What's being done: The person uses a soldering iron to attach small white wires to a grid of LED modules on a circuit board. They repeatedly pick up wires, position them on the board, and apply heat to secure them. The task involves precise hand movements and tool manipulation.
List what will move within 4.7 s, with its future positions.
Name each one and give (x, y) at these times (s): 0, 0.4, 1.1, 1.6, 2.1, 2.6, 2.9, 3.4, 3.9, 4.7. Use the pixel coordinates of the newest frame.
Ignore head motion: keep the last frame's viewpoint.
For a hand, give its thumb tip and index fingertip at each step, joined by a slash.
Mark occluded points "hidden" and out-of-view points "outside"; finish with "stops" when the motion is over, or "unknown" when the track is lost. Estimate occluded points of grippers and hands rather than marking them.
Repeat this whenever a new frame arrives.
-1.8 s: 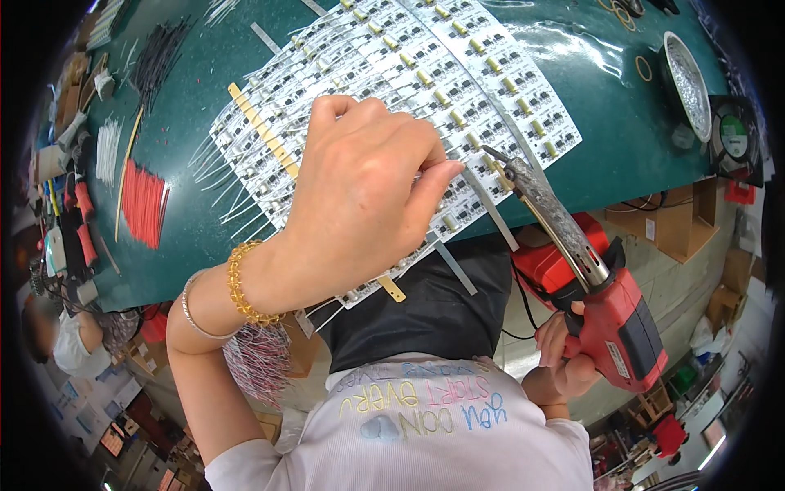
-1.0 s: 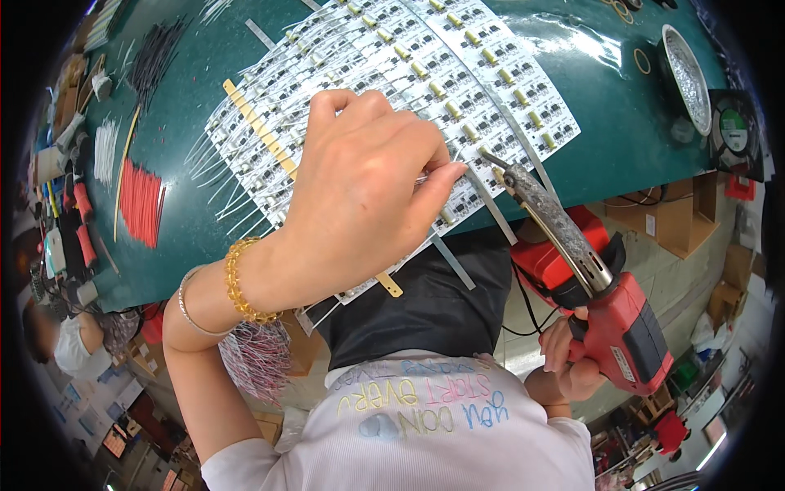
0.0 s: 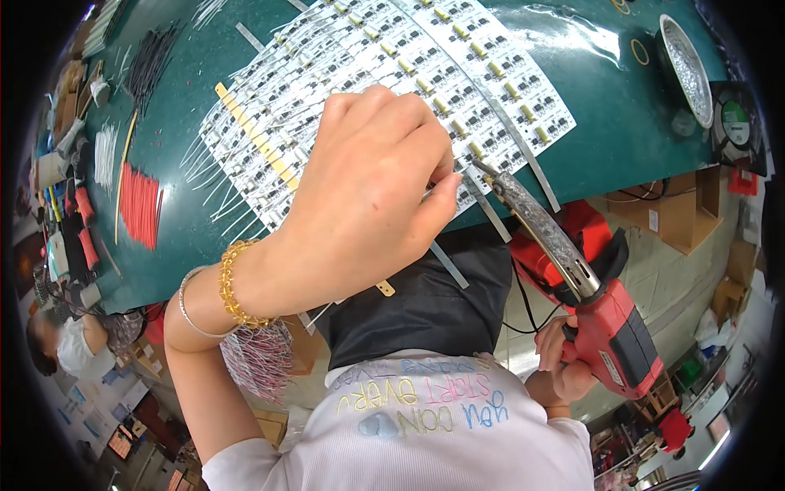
red soldering gun: (601, 307) (613, 310) (619, 253) (617, 256) (620, 259) (619, 269) (626, 293) (615, 317) (616, 318) (611, 312)
bunch of short white wires: (208, 12) (208, 12) (202, 13) (207, 4) (204, 28) (265, 61) (385, 158) (440, 193) (448, 194) (452, 195)
left hand: (436, 178)/(430, 177) (437, 178)/(430, 179) (206, 25)/(200, 10) (205, 16)/(203, 14) (202, 37)/(197, 36) (269, 74)/(265, 80) (374, 153)/(355, 154) (417, 190)/(414, 195) (424, 194)/(420, 196) (431, 194)/(430, 196)
right hand: (582, 385)/(567, 303) (590, 395)/(576, 306) (603, 339)/(586, 266) (598, 337)/(583, 262) (599, 340)/(583, 269) (598, 350)/(580, 277) (598, 369)/(584, 292) (589, 390)/(580, 299) (593, 395)/(577, 308) (585, 395)/(576, 302)

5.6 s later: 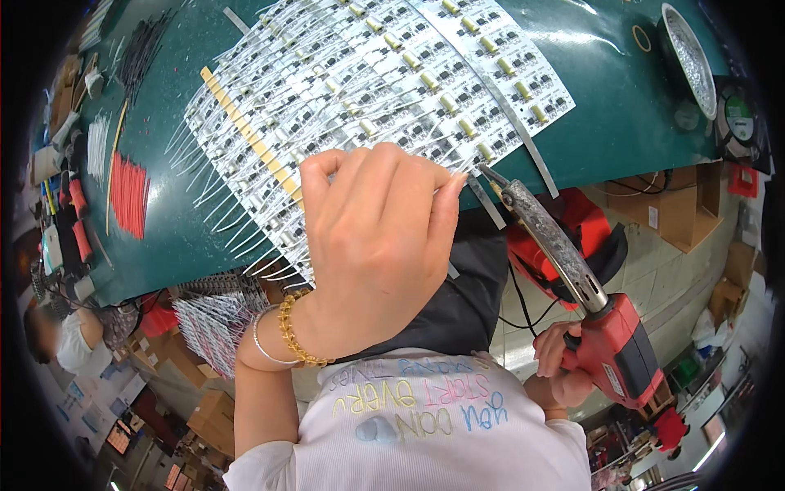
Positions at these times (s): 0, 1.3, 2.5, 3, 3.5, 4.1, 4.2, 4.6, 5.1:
red soldering gun: (605, 319) (617, 320) outside outside outside outside outside outside outside
bunch of short white wires: (459, 173) (460, 170) outside outside outside outside stops
left hand: (444, 178)/(438, 187) (447, 181)/(439, 186) outside outside outside outside unknown
right hand: (584, 396)/(568, 317) (575, 385)/(574, 324) (644, 34)/(605, 15) (668, 38)/(606, 16) (645, 34)/(589, 33) (611, 45)/(577, 60) (606, 48)/(581, 62) (610, 51)/(580, 56) (617, 57)/(587, 55)

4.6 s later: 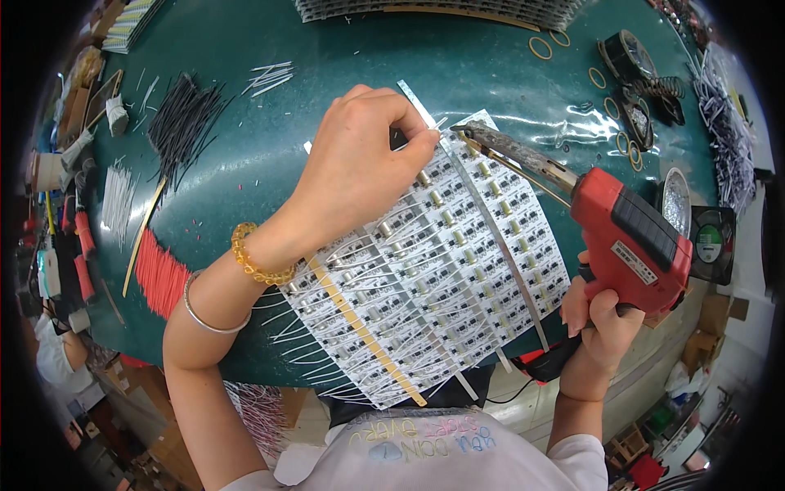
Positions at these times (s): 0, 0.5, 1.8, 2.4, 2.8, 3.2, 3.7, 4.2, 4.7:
red soldering gun: (604, 204) (612, 211) (601, 212) (621, 219) (614, 232) (604, 229) (606, 229) (595, 228) (621, 233)
bunch of short white wires: (435, 128) (438, 129) (439, 137) (438, 135) (447, 150) stops
left hand: (426, 139)/(410, 141) (426, 138)/(412, 140) (429, 145)/(413, 151) (427, 141)/(411, 147) (437, 159)/(419, 161) (438, 160)/(418, 163) (435, 157)/(416, 160) (436, 157)/(416, 158) (436, 150)/(421, 147)
right hand: (610, 291)/(589, 247) (612, 296)/(594, 245) (611, 297)/(588, 254) (627, 311)/(603, 247) (624, 322)/(597, 263) (611, 316)/(593, 267) (613, 313)/(591, 262) (596, 306)/(589, 261) (620, 313)/(602, 259)

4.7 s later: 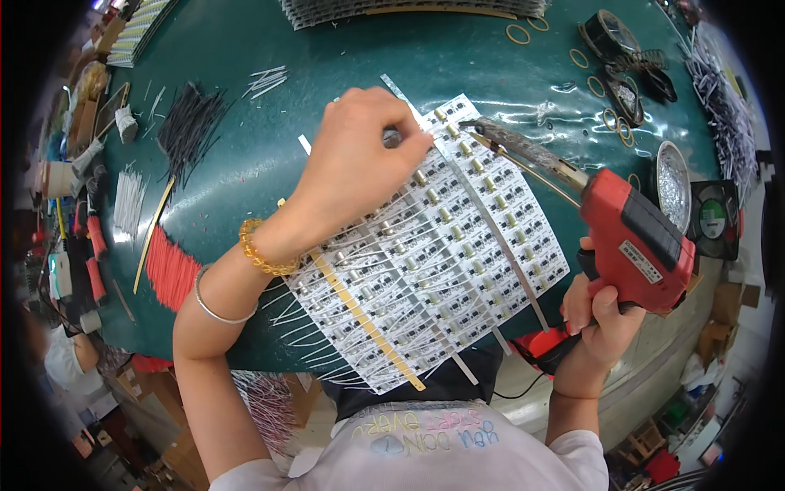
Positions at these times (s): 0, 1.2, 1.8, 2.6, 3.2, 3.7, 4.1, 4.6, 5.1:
red soldering gun: (612, 205) (589, 219) (613, 224) (598, 231) (615, 236) (606, 240) (603, 240) (618, 247) (632, 258)
bunch of short white wires: (430, 133) (425, 147) (433, 139) (436, 159) (444, 146) (441, 168) (441, 167) (449, 162) (455, 166)
left hand: (421, 136)/(407, 136) (430, 150)/(411, 156) (429, 139)/(412, 144) (437, 158)/(421, 162) (435, 152)/(422, 157) (440, 169)/(425, 172) (440, 167)/(425, 170) (427, 164)/(423, 163) (429, 169)/(427, 165)
right hand: (616, 284)/(597, 236) (593, 300)/(583, 260) (618, 310)/(597, 247) (604, 307)/(587, 266) (617, 324)/(596, 260) (610, 326)/(591, 273) (604, 323)/(589, 273) (614, 329)/(597, 266) (624, 343)/(606, 273)

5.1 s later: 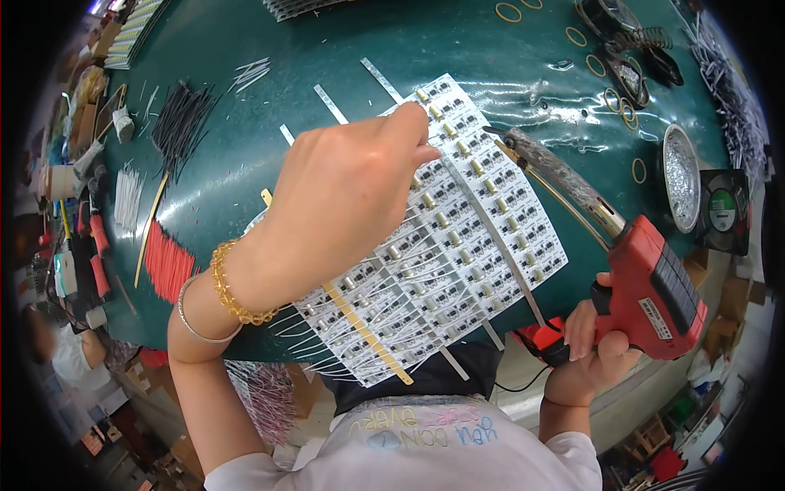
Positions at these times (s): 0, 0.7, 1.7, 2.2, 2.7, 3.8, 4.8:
red soldering gun: (637, 249) (603, 245) (629, 249) (642, 257) (642, 256) (615, 258) (639, 268)
bunch of short white wires: (250, 74) (250, 74) (250, 74) (269, 59) (254, 59) (440, 156) (427, 134)
left hand: (411, 152)/(409, 148) (430, 161)/(418, 159) (431, 151)/(422, 143) (250, 71)/(246, 64) (248, 66)/(243, 66) (442, 166)/(421, 175) (421, 153)/(409, 153)
right hand: (625, 343)/(609, 265) (609, 338)/(586, 268) (620, 342)/(603, 266) (626, 341)/(606, 271) (630, 339)/(610, 274) (615, 347)/(593, 279) (623, 355)/(606, 280)

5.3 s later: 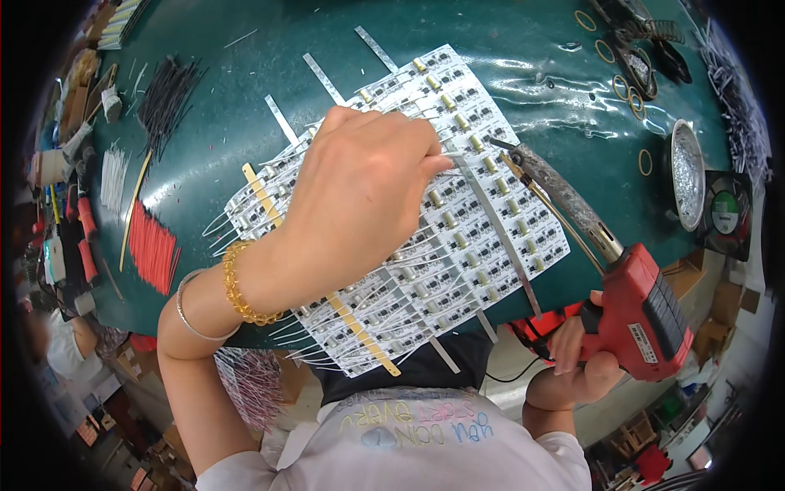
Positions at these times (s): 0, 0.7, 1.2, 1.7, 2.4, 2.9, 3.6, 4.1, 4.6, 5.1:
red soldering gun: (629, 273) (611, 263) (611, 268) (617, 269) (631, 281) (620, 284) (609, 284) (608, 284) (620, 293) (605, 294)
bunch of short white wires: (449, 160) (435, 148) (435, 149) (434, 147) (447, 124) (450, 158) (446, 160) (447, 160) (416, 156) (463, 168)
left hand: (432, 163)/(421, 163) (437, 155)/(418, 161) (440, 154)/(419, 161) (440, 153)/(419, 160) (422, 143)/(416, 145) (445, 172)/(424, 175) (443, 172)/(421, 177) (446, 169)/(421, 175) (403, 165)/(382, 167) (446, 174)/(428, 172)
right hand: (610, 368)/(600, 281) (602, 356)/(587, 287) (594, 359)/(585, 288) (593, 362)/(590, 281) (611, 369)/(602, 287) (597, 372)/(588, 292) (583, 367)/(576, 305) (581, 369)/(583, 293) (599, 378)/(590, 294) (585, 376)/(577, 304)

